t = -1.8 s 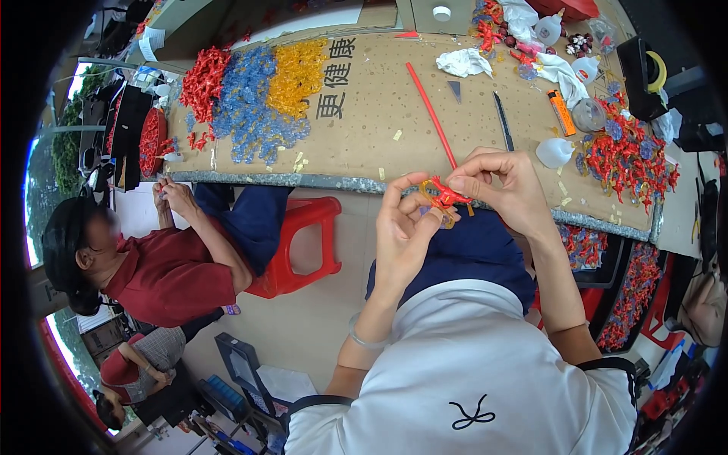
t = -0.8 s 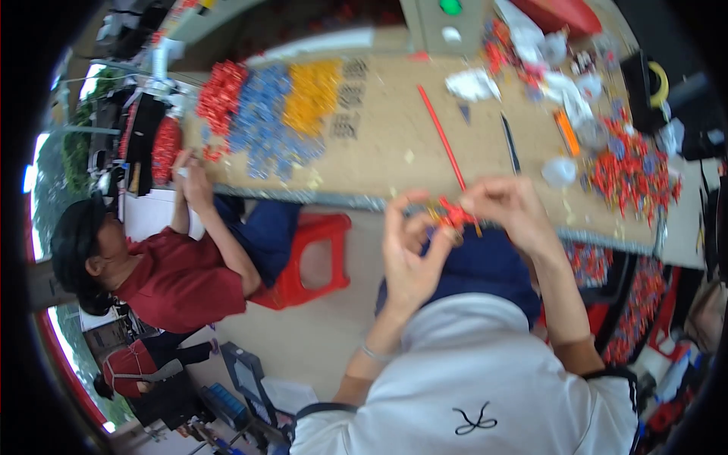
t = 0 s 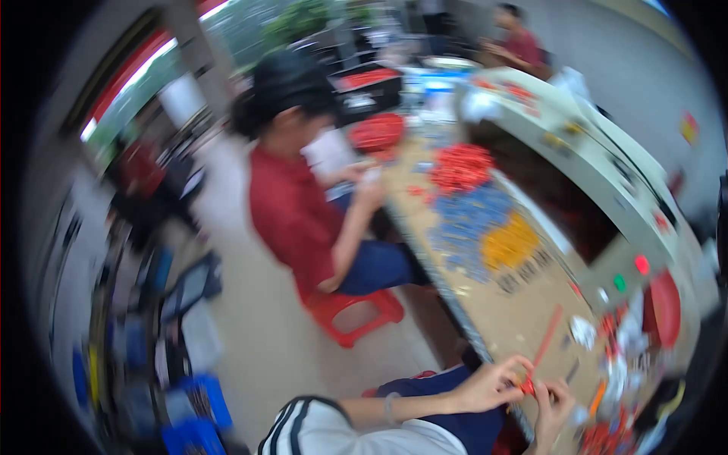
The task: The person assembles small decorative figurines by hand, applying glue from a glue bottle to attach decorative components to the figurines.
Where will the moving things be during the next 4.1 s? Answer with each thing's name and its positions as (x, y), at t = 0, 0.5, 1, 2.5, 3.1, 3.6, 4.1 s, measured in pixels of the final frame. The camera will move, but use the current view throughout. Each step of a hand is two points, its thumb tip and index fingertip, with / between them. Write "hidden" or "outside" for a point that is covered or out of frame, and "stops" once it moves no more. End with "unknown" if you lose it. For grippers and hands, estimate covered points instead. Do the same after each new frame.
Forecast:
red figurine with yellow and blue parts: (527, 387) (531, 380) (531, 381) (537, 364) (543, 388) (545, 383) hidden
white glue bottle with yellow tip: (580, 416) (580, 416) (580, 416) (580, 416) (575, 414) (557, 426) (555, 424)
left hand: (519, 392)/(530, 367) (524, 386)/(530, 374) (522, 390)/(532, 376) (531, 374)/(537, 358) (538, 395)/(546, 379) (537, 390)/(546, 374) unknown
right hand: (538, 387)/(537, 387) (543, 372)/(540, 374) (546, 373)/(543, 374) (552, 437)/(578, 446) (563, 413)/(583, 406) (536, 426)/(559, 422) (533, 424)/(558, 418)

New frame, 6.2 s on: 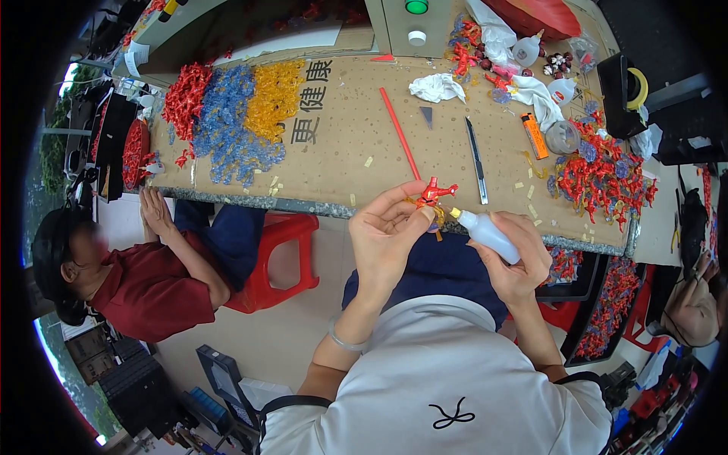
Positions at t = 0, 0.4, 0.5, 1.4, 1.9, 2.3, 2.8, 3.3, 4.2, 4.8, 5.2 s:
red figurine with yellow and blue parts: hidden (433, 195) (433, 195) (425, 198) (427, 206) (438, 214) (440, 227) (440, 228) (425, 205) stops
white glue bottle with yellow tip: (490, 235) (490, 236) (490, 236) (521, 179) stops
right hand: (474, 241)/(496, 215) (474, 240)/(495, 214) (474, 241)/(495, 215) (513, 182)/(526, 162) (540, 201)/(573, 181) (475, 229)/(470, 198) (460, 218)/(453, 205) (450, 215)/(455, 220) (438, 190)/(433, 186) (441, 191)/(435, 180) (435, 192)/(434, 175)

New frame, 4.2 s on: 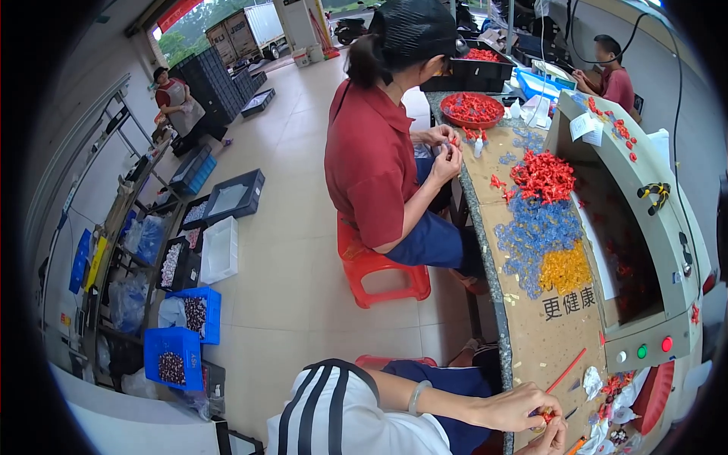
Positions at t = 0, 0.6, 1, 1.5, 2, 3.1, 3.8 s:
right hand: (556, 419)/(552, 414) (553, 420)/(554, 413) (553, 417)/(555, 411) (553, 416)/(554, 409) (554, 417)/(556, 409) (545, 422)/(540, 427) (546, 418)/(541, 420)

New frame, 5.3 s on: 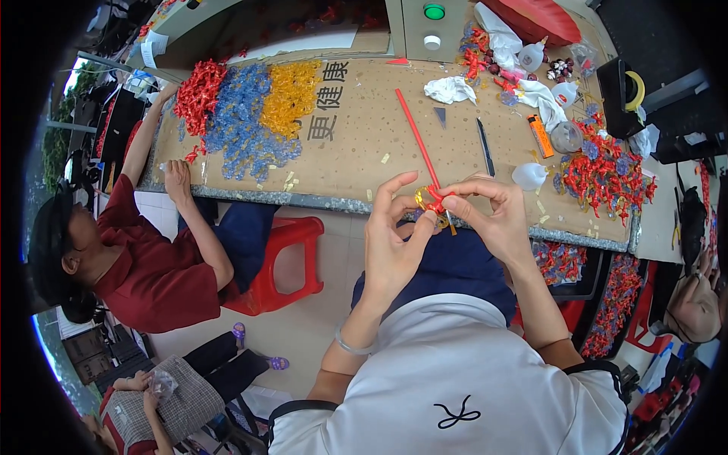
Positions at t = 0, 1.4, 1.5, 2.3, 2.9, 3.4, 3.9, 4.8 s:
left hand: (432, 215)/(414, 176) (430, 214)/(412, 183) (430, 213)/(412, 183) (418, 204)/(422, 187) (419, 207)/(425, 188) (432, 214)/(419, 184) (434, 217)/(424, 186) (432, 220)/(421, 190)
right hand: (446, 204)/(444, 192) (441, 208)/(441, 198) (441, 207)/(441, 198) (456, 186)/(446, 179) (446, 196)/(445, 191) (446, 193)/(444, 188) (448, 196)/(446, 193) (447, 203)/(442, 197)

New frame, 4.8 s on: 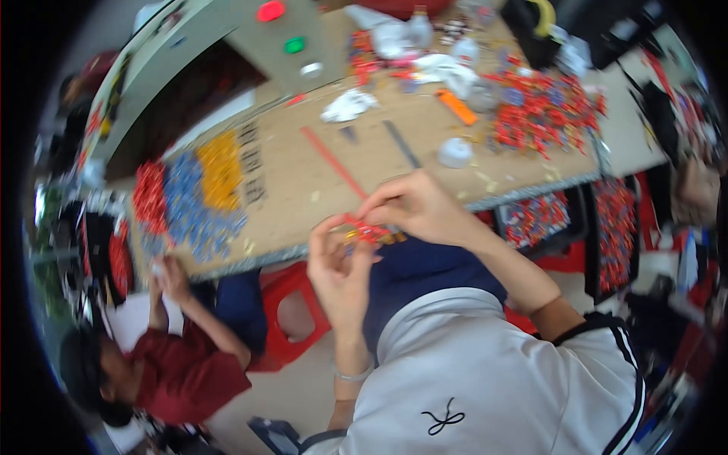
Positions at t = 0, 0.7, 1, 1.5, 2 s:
red figurine with yellow and blue parts: (366, 233) (513, 247) (516, 230) hidden hidden
left hand: (365, 239)/(345, 217) (441, 260)/(434, 225) (431, 252)/(423, 221) (387, 240)/(380, 214) (393, 238)/(389, 214)
right hand: (372, 219)/(366, 214) (515, 239)/(517, 237) (515, 220)/(517, 218) (528, 181)/(527, 178) (594, 98)/(604, 95)

